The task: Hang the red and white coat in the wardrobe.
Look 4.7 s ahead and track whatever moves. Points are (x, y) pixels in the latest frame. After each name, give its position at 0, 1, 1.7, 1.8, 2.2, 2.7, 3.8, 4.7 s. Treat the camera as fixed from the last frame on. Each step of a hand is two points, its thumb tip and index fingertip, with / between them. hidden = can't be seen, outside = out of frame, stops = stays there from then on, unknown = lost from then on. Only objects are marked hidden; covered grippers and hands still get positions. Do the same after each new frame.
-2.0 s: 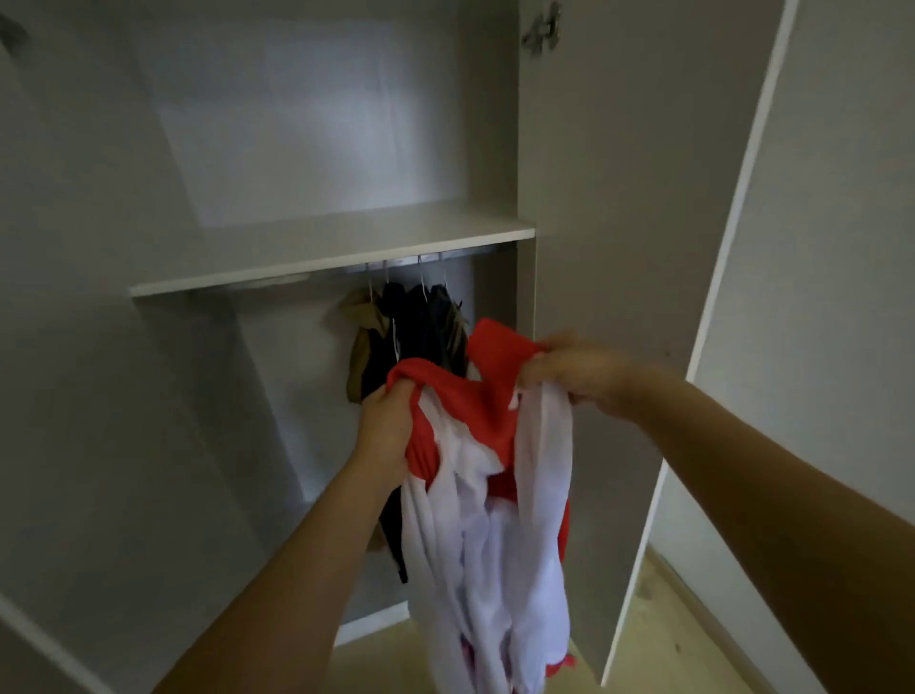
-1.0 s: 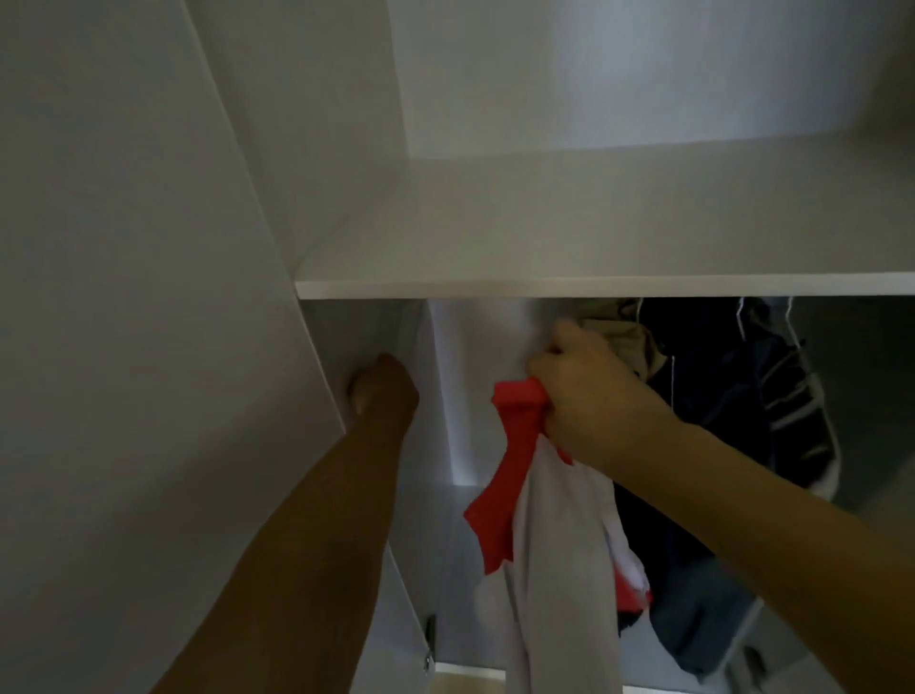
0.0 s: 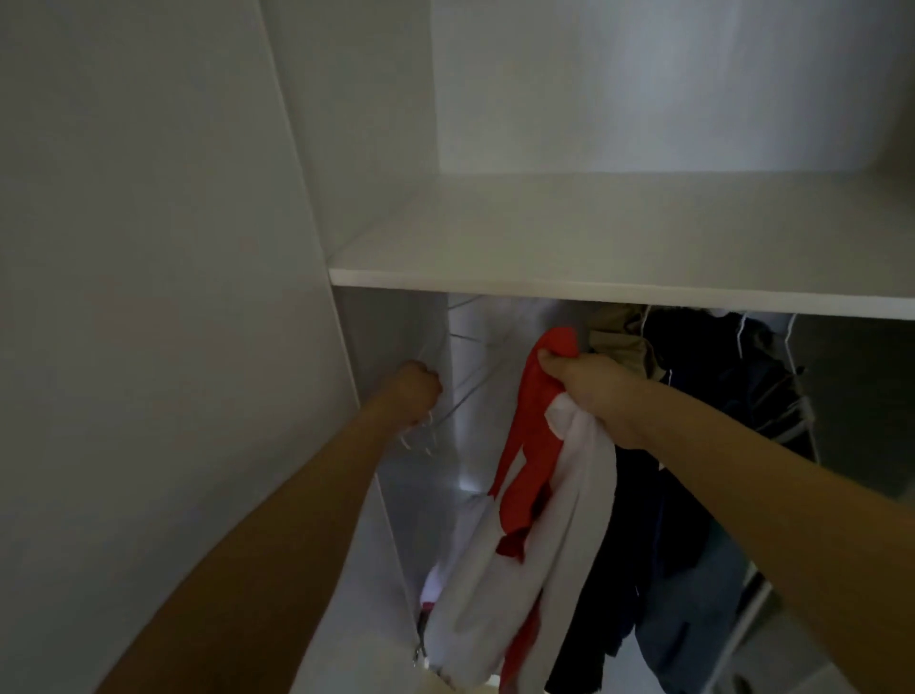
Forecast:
red and white coat: (529, 515) (649, 675) outside outside outside outside outside outside
white wire hanger: (455, 375) hidden hidden hidden (693, 495) outside hidden hidden
left hand: (431, 379)/(433, 382) outside outside outside (354, 541)/(251, 444) outside/(646, 690) unknown
right hand: (533, 346)/(533, 374) (630, 437)/(622, 433) (607, 450)/(651, 486) (566, 448)/(575, 470) (779, 354)/(767, 326) outside outside outside

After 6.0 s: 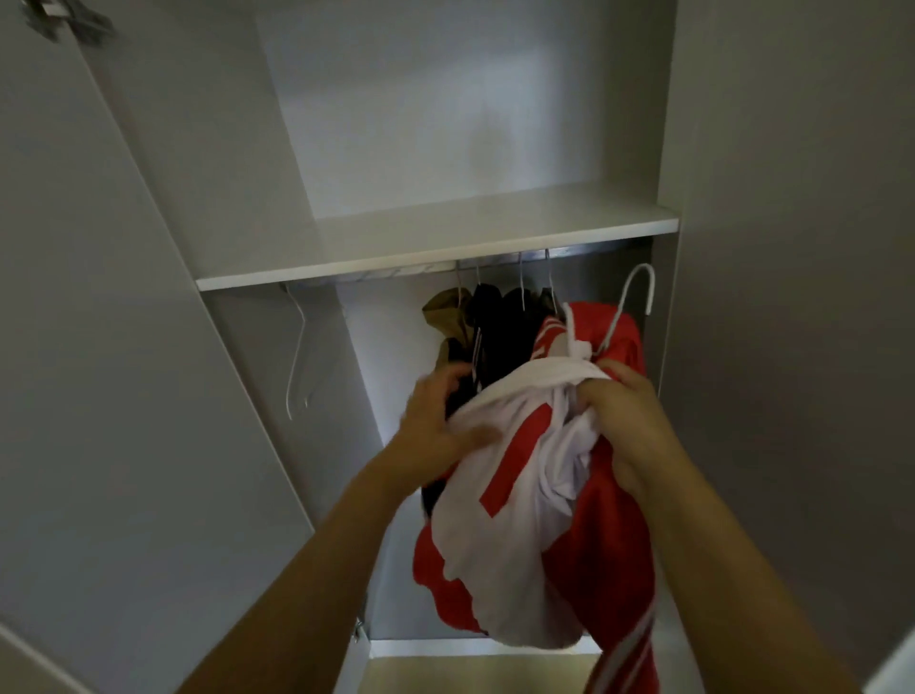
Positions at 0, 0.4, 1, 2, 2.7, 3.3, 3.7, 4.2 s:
red and white coat: (543, 494) (566, 482) (564, 485) (539, 508) (538, 499) (545, 514) (549, 538) (545, 530)
white wire hanger: (615, 322) (650, 338) (645, 370) (603, 375) (588, 375) (579, 378) (576, 387) (581, 380)
left hand: (502, 426)/(472, 372) (479, 461)/(509, 463) (449, 344)/(471, 350) (519, 390)/(519, 393) (524, 407)/(502, 407) (494, 421)/(511, 414) (500, 422)/(504, 435) (486, 414)/(490, 428)
right hand: (577, 403)/(564, 385) (600, 406)/(600, 389) (591, 463)/(578, 433) (561, 415)/(547, 414) (531, 433)/(538, 452) (570, 447)/(550, 452) (544, 453)/(534, 469) (554, 433)/(542, 449)

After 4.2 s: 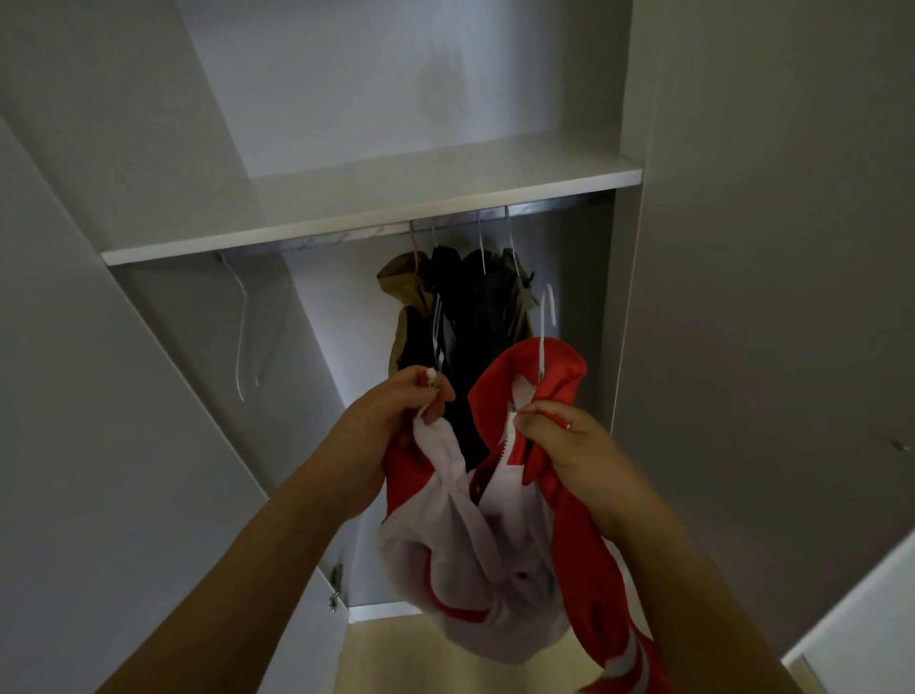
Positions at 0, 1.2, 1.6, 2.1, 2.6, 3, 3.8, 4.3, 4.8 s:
red and white coat: (508, 515) (516, 543) (534, 538) (561, 532) (541, 527) (525, 550) (509, 515) (542, 530) (533, 537)
white wire hanger: (542, 351) (531, 359) (538, 347) (599, 316) (567, 320) (551, 385) (637, 365) (586, 329) (551, 333)
left hand: (439, 396)/(445, 410) (480, 438)/(476, 462) (477, 435)/(482, 429) (499, 545)/(489, 519) (507, 471)/(511, 461) (466, 410)/(459, 405) (344, 412)/(341, 421) (495, 457)/(490, 479) (528, 448)/(521, 470)
right hand: (514, 409)/(502, 428) (499, 440)/(492, 459) (502, 424)/(493, 442) (537, 378)/(530, 380) (515, 381)/(507, 388) (511, 450)/(510, 472) (572, 439)/(567, 436) (543, 426)/(538, 422) (521, 434)/(519, 437)

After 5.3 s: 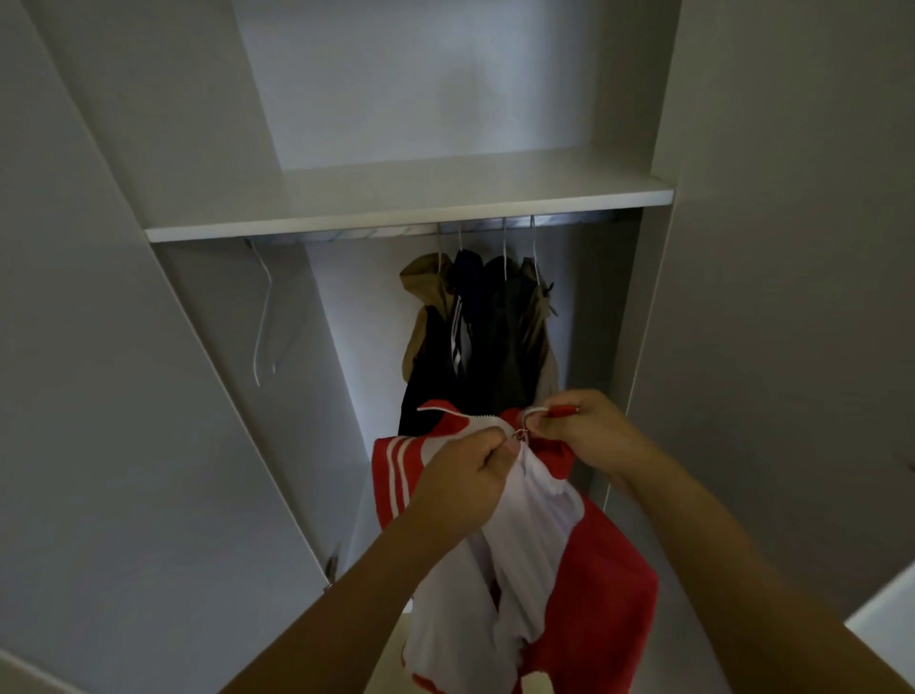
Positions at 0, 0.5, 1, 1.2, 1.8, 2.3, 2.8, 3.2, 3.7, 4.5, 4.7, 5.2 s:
red and white coat: (529, 551) (502, 567) (504, 524) (499, 525) (497, 542) (490, 544) (496, 548) (506, 543) (504, 528) (339, 560) (260, 573) (291, 426)
white wire hanger: (560, 357) (540, 374) (521, 391) (505, 401) hidden hidden hidden hidden hidden (351, 394) (298, 396) (300, 297)
left hand: (509, 433)/(507, 456) (484, 449)/(489, 448) (445, 427)/(457, 436) (438, 413)/(450, 428) (479, 411)/(471, 421) (475, 423)/(464, 431) (476, 429)/(459, 439) (465, 445)/(449, 467) (454, 428)/(434, 374) (285, 508)/(290, 531) (225, 499)/(207, 546) (277, 369)/(283, 375)
right hand: (526, 422)/(522, 425) (499, 433)/(519, 430) (506, 322)/(535, 352) (545, 352)/(543, 343) (492, 418)/(490, 428) (485, 417)/(464, 421) (487, 420)/(481, 421) (521, 407)/(524, 413) (482, 389)/(496, 403) (326, 309)/(318, 308) (272, 307)/(261, 311) (296, 298)/(290, 291)

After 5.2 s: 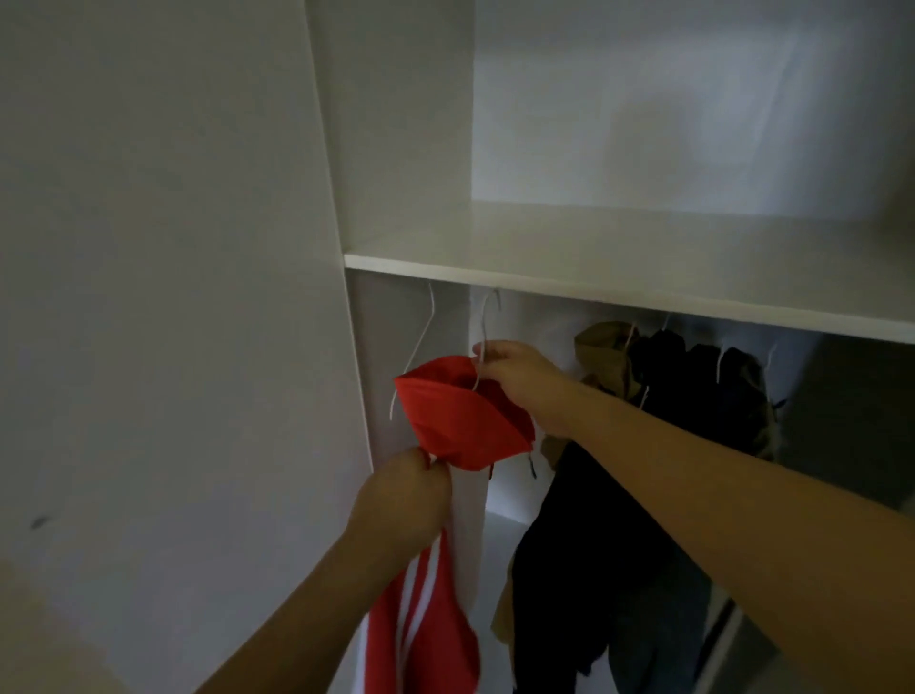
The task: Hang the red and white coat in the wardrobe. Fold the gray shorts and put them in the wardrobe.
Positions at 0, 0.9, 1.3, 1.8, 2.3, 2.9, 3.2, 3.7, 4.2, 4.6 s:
red and white coat: (436, 537) (558, 350) (568, 345) (565, 427) hidden hidden hidden hidden hidden hidden
white wire hanger: (479, 365) (574, 328) (574, 327) hidden hidden hidden hidden hidden hidden hidden
left hand: (438, 456)/(445, 473) (563, 387)/(567, 397) (586, 379)/(572, 377) (814, 577)/(815, 535) unknown
right hand: (474, 366)/(467, 352) (582, 329)/(574, 334) (618, 358)/(612, 357) outside unknown

